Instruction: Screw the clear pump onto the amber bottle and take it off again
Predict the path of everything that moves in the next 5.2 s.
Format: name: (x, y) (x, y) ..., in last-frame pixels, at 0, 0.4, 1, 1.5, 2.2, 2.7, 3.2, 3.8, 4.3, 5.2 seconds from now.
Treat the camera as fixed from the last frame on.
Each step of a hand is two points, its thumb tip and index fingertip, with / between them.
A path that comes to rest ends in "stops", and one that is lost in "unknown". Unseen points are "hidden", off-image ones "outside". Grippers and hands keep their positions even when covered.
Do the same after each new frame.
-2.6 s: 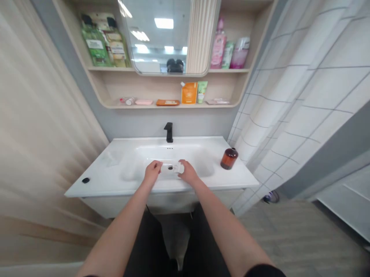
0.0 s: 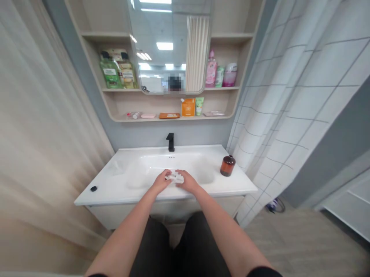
amber bottle: (228, 165) (228, 165) (228, 165) (228, 165) (228, 165) (228, 165) (228, 165) (228, 165) (228, 165) (185, 217)
black bottle cap: (94, 189) (94, 189) (94, 189) (94, 189) (94, 189) (94, 189) (106, 183) (162, 181) (162, 180) (182, 211)
clear square bottle: (179, 178) (179, 179) (164, 173) (111, 172) (115, 173) stops
clear pump with white collar: (170, 177) (171, 178) (158, 173) hidden hidden hidden hidden hidden hidden hidden
left hand: (172, 178)/(172, 176) (173, 179)/(172, 177) (162, 176)/(157, 173) (118, 180)/(103, 178) (145, 177)/(141, 169) (124, 180)/(122, 177) (112, 183)/(112, 182) (165, 182)/(164, 181) (166, 181)/(164, 181) (186, 204)/(185, 199)
right hand: (177, 186)/(175, 172) (176, 186)/(175, 172) (176, 180)/(177, 169) (177, 181)/(176, 178) (177, 180)/(177, 178) (179, 180)/(178, 181) (179, 179)/(178, 181) (184, 176)/(183, 173) (222, 166)/(236, 159) (174, 235)/(180, 201)

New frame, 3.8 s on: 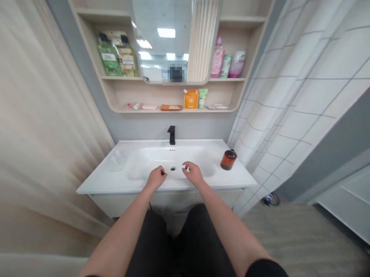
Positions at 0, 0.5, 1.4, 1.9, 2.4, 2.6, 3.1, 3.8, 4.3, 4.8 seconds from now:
amber bottle: (228, 159) (229, 159) (186, 207) (187, 218) (188, 223) (188, 222) (183, 226) (184, 223) (173, 213) (102, 175)
black bottle cap: (162, 173) (163, 172) (185, 202) (185, 215) (185, 226) (184, 225) (180, 218) (179, 222) (167, 201) (93, 165)
left hand: (165, 174)/(164, 173) (166, 173)/(165, 173) (189, 195)/(187, 190) (188, 212)/(189, 202) (190, 223)/(193, 212) (191, 219)/(192, 208) (179, 223)/(182, 192) (186, 222)/(182, 202) (169, 202)/(166, 194) (99, 163)/(93, 161)
right hand: (185, 169)/(184, 166) (222, 160)/(237, 153) (176, 223)/(182, 192) (176, 237)/(183, 199) (177, 244)/(183, 205) (177, 244)/(183, 203) (173, 252)/(177, 210) (174, 244)/(180, 203) (164, 231)/(171, 194) (202, 186)/(202, 181)

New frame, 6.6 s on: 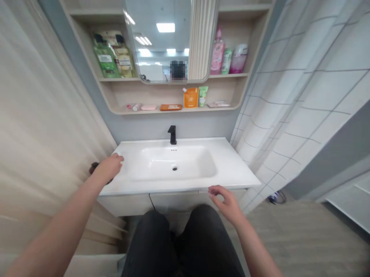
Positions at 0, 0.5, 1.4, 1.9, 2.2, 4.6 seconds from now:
clear square bottle: (121, 162) (180, 220) (183, 225) (182, 225) (183, 220) (233, 168)
clear pump with white collar: hidden (177, 215) (180, 220) (177, 216) (165, 212) (116, 179)
left hand: (122, 166)/(124, 162) (177, 218)/(187, 210) (184, 231)/(187, 211) (182, 225)/(183, 207) (175, 210)/(174, 200) (108, 170)/(93, 171)
right hand: (210, 194)/(208, 191) (172, 230)/(176, 198) (173, 245)/(179, 214) (172, 248)/(178, 212) (178, 239)/(182, 208) (236, 162)/(242, 160)

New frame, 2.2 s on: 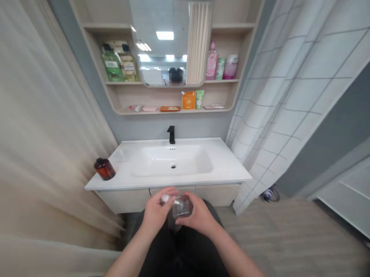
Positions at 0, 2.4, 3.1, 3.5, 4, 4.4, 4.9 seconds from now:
amber bottle: (105, 169) (107, 168) (171, 190) (183, 216) (185, 207) (185, 212) (185, 211)
black bottle cap: (99, 161) (100, 160) (170, 182) (175, 206) (180, 199) stops
clear square bottle: (182, 207) (227, 164) stops
clear pump with white collar: (166, 199) (119, 174) stops
left hand: (174, 196)/(174, 189) (112, 165)/(98, 166) (177, 194)/(168, 178) (177, 208)/(186, 196) (186, 203)/(190, 189) (187, 210)/(193, 194) (185, 205)/(191, 195)
right hand: (177, 223)/(180, 197) (230, 158)/(235, 157) (162, 212)/(169, 181) (179, 241)/(176, 202) (178, 226)/(178, 194) (178, 230)/(179, 199) (179, 229)/(180, 198)

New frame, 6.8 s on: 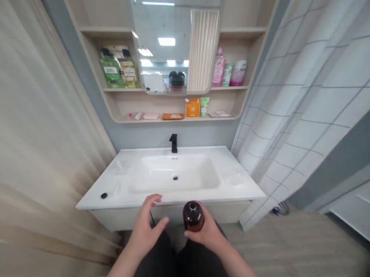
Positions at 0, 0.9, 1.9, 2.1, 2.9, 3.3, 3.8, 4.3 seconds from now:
amber bottle: (194, 217) (159, 181) (159, 174) (160, 175) (164, 178) stops
clear square bottle: (235, 178) (235, 178) (179, 177) (178, 177) (177, 180) stops
left hand: (160, 216)/(158, 200) (167, 185)/(159, 174) (165, 178)/(159, 169) (166, 179)/(160, 170) (166, 182)/(165, 172) (164, 182)/(165, 172) stops
right hand: (185, 234)/(190, 202) (230, 178)/(248, 170) (177, 183)/(181, 172) (176, 183)/(180, 173) (175, 187)/(176, 174) stops

